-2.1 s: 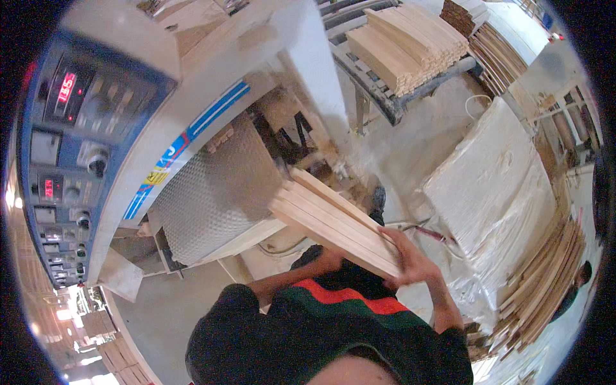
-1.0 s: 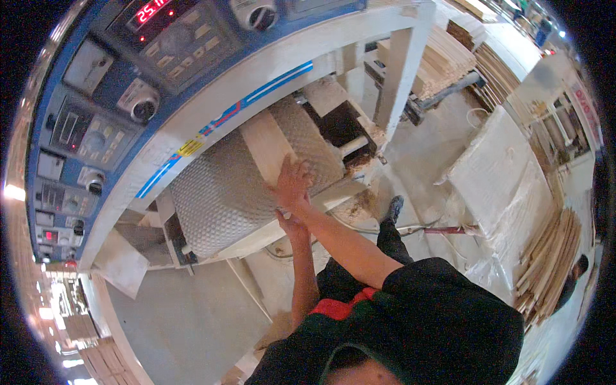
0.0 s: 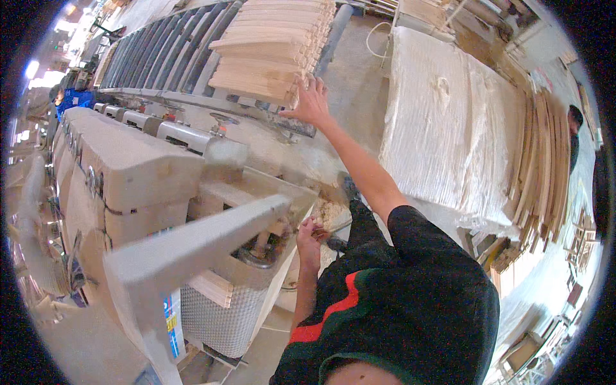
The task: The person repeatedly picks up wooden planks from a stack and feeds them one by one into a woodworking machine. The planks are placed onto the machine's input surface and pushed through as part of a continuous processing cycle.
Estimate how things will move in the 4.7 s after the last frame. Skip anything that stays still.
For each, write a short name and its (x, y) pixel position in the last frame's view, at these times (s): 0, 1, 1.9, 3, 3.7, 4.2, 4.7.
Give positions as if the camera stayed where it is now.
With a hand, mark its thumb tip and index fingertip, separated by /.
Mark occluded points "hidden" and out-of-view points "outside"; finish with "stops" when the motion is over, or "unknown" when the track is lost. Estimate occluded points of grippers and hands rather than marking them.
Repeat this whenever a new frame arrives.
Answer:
bundle of light wooden planks: (254, 85) (270, 79) (331, 136) (222, 272) (214, 278) (216, 272) (201, 282)
left hand: (310, 222)/(314, 217) (267, 108)/(272, 105) (317, 136)/(315, 124) (258, 307)/(253, 286) (238, 305)/(235, 288) (238, 301)/(237, 289) (259, 298)/(261, 289)
right hand: (284, 112)/(298, 76) (311, 117)/(323, 78) (389, 172)/(360, 138) (245, 304)/(236, 275) (235, 308)/(226, 282) (227, 289)/(228, 274) (298, 270)/(290, 260)

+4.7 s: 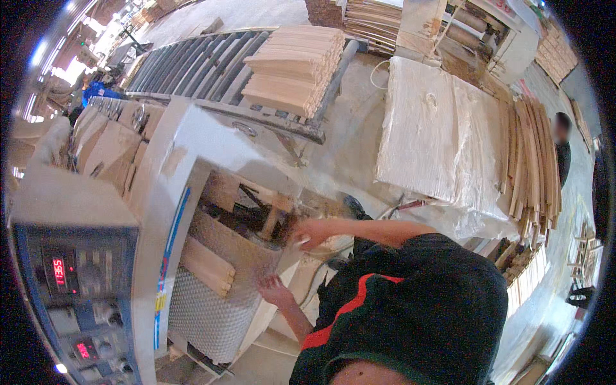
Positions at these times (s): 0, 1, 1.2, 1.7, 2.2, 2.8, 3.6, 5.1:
bundle of light wooden planks: hidden (287, 86) (287, 86) (287, 86) (287, 85) (289, 91) (305, 101) (213, 260)
left hand: (256, 285)/(259, 277) (323, 229)/(324, 232) (329, 231)/(329, 234) (328, 226)/(329, 229) (301, 137)/(305, 138) (300, 115)/(298, 117) (293, 122)/(306, 120) (258, 321)/(256, 294)
right hand: (301, 252)/(294, 243) (312, 75)/(312, 69) (323, 60)/(324, 55) (313, 110)/(330, 85) (308, 111)/(325, 83) (307, 117)/(317, 87) (321, 126)/(324, 101) (226, 287)/(224, 256)

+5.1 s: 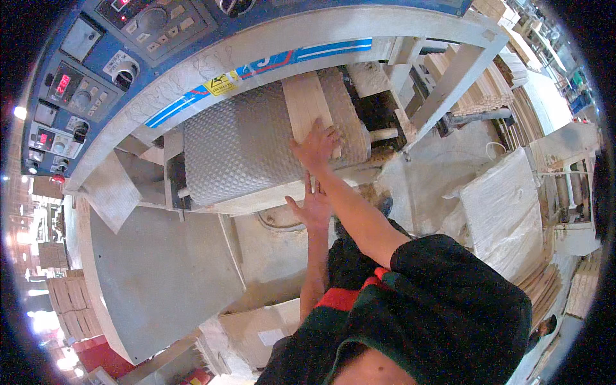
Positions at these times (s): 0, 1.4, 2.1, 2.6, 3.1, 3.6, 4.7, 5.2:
bundle of light wooden planks: (310, 111) (304, 86) (304, 86) (304, 86) hidden hidden hidden hidden
bundle of light wooden planks: hidden (455, 82) (455, 79) (456, 86) (480, 138) (352, 146) (308, 108) (309, 105)
left hand: (285, 197)/(310, 173) (400, 162)/(394, 168) (430, 168)/(424, 171) (430, 161)/(425, 164) (470, 143)/(456, 128) (321, 147)/(338, 143) (290, 168)/(320, 155) (340, 173)/(354, 176)
right hand: (292, 142)/(323, 118) (452, 109)/(471, 104) (446, 102)/(467, 97) (449, 115)/(468, 104) (480, 175)/(482, 154) (358, 197)/(380, 160) (295, 134)/(321, 112) (429, 169)/(437, 165)

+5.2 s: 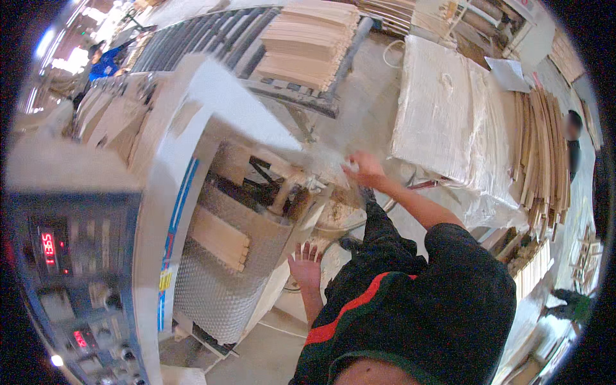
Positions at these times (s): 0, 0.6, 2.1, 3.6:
bundle of light wooden planks: (292, 70) (292, 70) (320, 141) (255, 250)
left hand: (286, 254)/(298, 242) (310, 223)/(318, 219) (306, 135)/(307, 127) (231, 281)/(238, 250)
right hand: (345, 171)/(349, 159) (310, 90)/(323, 65) (373, 178)/(372, 140) (292, 292)/(283, 245)

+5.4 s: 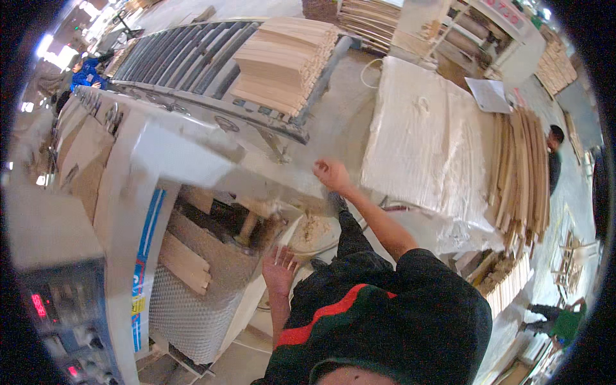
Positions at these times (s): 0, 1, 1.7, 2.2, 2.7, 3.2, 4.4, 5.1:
bundle of light wooden planks: (268, 94) (266, 87) (268, 90) (287, 100) (334, 190) (235, 301) (186, 263) (179, 253)
left hand: (265, 255)/(277, 247) (290, 226)/(294, 220) (284, 231)/(288, 223) (288, 192)/(296, 185) (312, 168)/(321, 164) (230, 274)/(244, 254) (238, 314)/(241, 290) (254, 348)/(245, 329)
right hand: (312, 168)/(317, 163) (283, 114)/(295, 85) (280, 119)/(286, 88) (302, 124)/(305, 116) (361, 262)/(373, 219) (294, 341)/(272, 306) (205, 277)/(201, 245) (205, 265)/(195, 250)

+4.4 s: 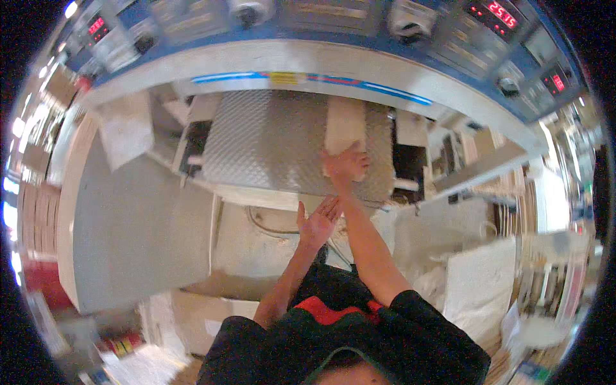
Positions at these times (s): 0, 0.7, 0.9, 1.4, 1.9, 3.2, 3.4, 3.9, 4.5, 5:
bundle of light wooden planks: (346, 133) (342, 122) (344, 117) (344, 118) (344, 118) hidden hidden hidden hidden hidden
bundle of light wooden planks: hidden hidden hidden hidden (484, 172) (466, 160) (465, 165) (475, 224) (343, 167) (338, 144)
left hand: (299, 203)/(332, 197) (256, 233)/(275, 214) (257, 233)/(276, 213) (312, 217)/(325, 215) (404, 225)/(406, 229) (386, 226)/(385, 228) (387, 229)/(386, 228) (459, 224)/(451, 215) (319, 176)/(340, 174) (304, 194)/(333, 189)
right hand: (325, 155)/(362, 143) (328, 150)/(342, 136) (331, 151)/(341, 139) (352, 230)/(354, 226) (441, 240)/(442, 247) (453, 179)/(473, 177) (455, 182)/(471, 181) (475, 272)/(460, 254) (329, 208)/(373, 190) (312, 170)/(350, 161)

